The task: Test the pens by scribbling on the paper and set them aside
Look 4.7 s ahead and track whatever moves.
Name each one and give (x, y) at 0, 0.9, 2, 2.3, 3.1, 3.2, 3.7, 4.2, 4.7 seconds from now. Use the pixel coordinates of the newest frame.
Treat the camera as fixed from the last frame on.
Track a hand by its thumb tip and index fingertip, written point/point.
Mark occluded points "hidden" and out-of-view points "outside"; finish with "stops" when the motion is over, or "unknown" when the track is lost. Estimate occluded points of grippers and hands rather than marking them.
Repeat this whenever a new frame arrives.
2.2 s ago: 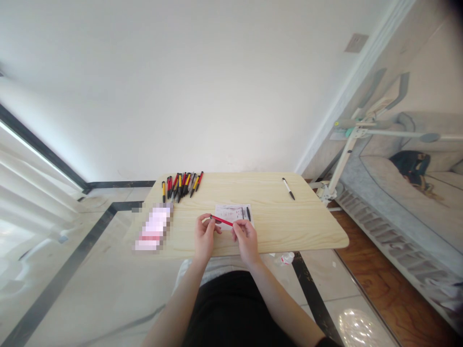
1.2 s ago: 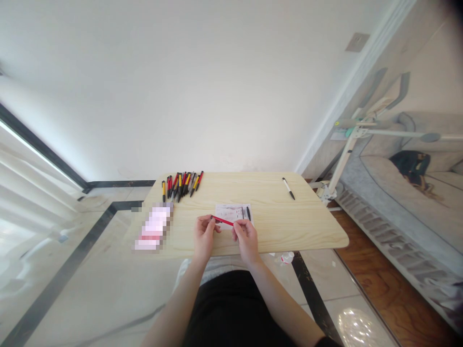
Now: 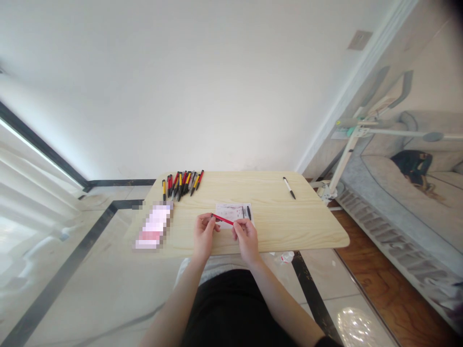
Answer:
left hand: (215, 219)/(212, 217) (219, 221)/(211, 212) (217, 220)/(210, 213) (217, 220)/(211, 213) (218, 221)/(214, 212) (220, 222)/(214, 212) (223, 223)/(215, 210) stops

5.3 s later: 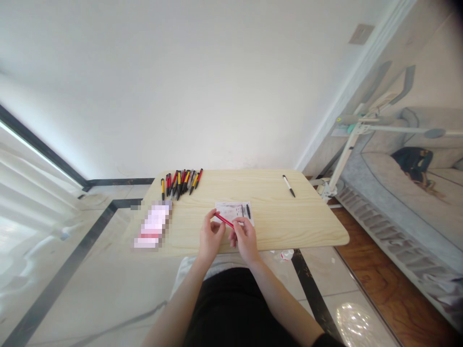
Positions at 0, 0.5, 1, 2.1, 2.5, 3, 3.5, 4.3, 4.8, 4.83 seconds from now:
red pen barrel with black clip: (224, 220) (223, 219) (223, 219) (219, 217) (216, 215) (211, 213) (212, 215) (216, 218) stops
left hand: (224, 224)/(216, 210) (222, 223)/(216, 210) (223, 223)/(217, 210) (216, 218)/(212, 209) (215, 215)/(207, 205) (210, 213)/(203, 204) (213, 215)/(206, 205) (216, 218)/(209, 207) stops
right hand: (235, 222)/(234, 223) (235, 223)/(235, 224) (236, 223)/(236, 224) (232, 223)/(231, 222) (226, 226)/(226, 218) (228, 227)/(226, 219) (253, 221)/(250, 218) (251, 223)/(248, 220) stops

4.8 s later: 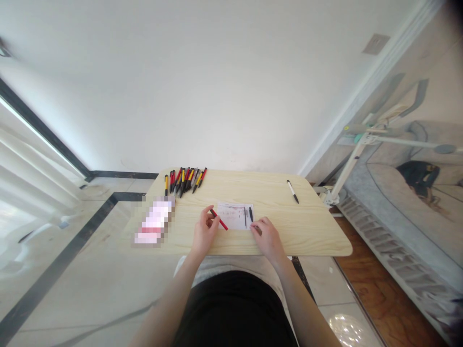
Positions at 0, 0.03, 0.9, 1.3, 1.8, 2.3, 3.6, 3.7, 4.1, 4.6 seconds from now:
red pen barrel with black clip: (219, 220) (219, 220) (218, 221) (217, 222) (218, 223) (218, 223) (218, 224) (218, 224) (225, 213) (229, 211)
left hand: (218, 218)/(214, 207) (218, 218)/(214, 207) (217, 218)/(213, 206) (217, 218)/(213, 208) (218, 218)/(215, 209) (218, 219)/(215, 209) (218, 219)/(215, 209) (218, 218)/(215, 209) (228, 216)/(226, 205) (232, 211)/(230, 202)
right hand: (253, 228)/(251, 227) (253, 227)/(251, 227) (242, 213)/(237, 211) (241, 215)/(239, 217) (239, 215)/(237, 218) (240, 216)/(237, 216) (241, 216)/(236, 215) (241, 215)/(236, 214) (259, 216)/(256, 217) (263, 219)/(260, 221)

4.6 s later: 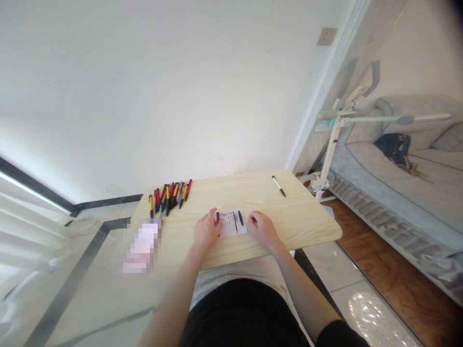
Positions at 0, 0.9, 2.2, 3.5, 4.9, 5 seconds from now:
left hand: (220, 220)/(217, 211) (214, 233)/(213, 223) stops
right hand: (252, 221)/(250, 224) (249, 222)/(250, 208) (254, 241)/(249, 209) (249, 246)/(249, 210) (253, 243)/(248, 213) (254, 244)/(248, 213)

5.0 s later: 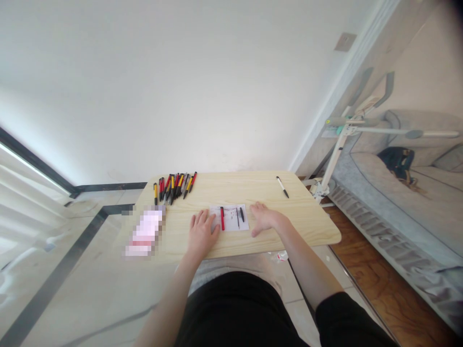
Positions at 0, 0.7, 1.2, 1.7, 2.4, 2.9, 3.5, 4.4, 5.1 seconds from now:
right hand: (255, 239)/(251, 209) (252, 241)/(250, 208) (248, 244)/(249, 211) (245, 229)/(249, 208) (259, 218)/(256, 220) (257, 218)/(255, 220) (257, 217)/(253, 218) stops

